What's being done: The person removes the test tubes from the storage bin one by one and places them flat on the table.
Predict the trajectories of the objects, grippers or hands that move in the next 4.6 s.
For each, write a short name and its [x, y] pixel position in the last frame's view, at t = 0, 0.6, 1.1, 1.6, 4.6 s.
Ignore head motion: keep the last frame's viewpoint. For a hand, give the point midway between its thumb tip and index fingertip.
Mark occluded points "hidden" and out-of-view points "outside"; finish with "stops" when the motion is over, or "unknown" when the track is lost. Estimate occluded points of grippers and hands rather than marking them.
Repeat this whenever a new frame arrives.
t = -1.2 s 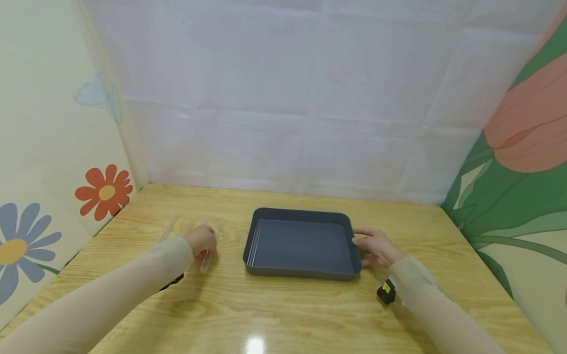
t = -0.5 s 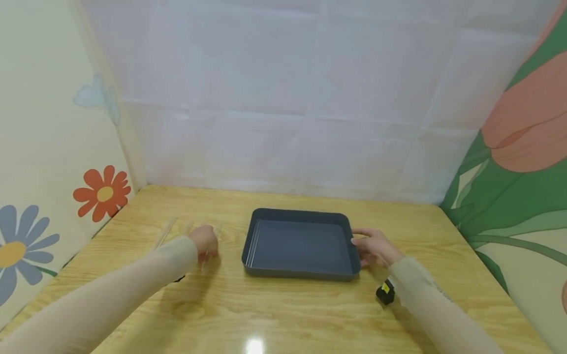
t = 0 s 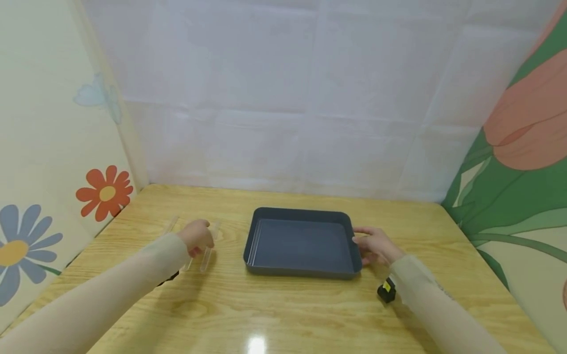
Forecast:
left hand: [199, 235] [208, 228] [221, 227] [237, 226] unknown

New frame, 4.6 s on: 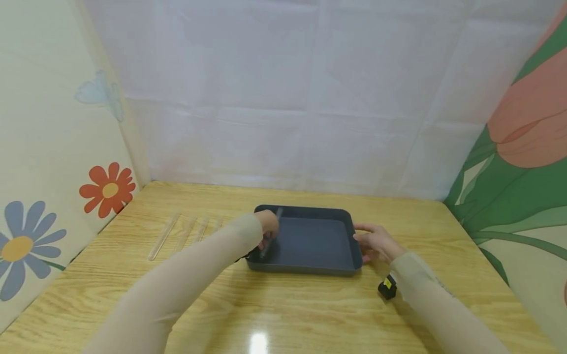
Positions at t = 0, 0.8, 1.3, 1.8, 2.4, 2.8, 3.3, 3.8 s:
clear glass test tube: hidden [264, 229] [252, 227] [240, 223] [233, 222] [231, 229] [232, 237] [231, 241]

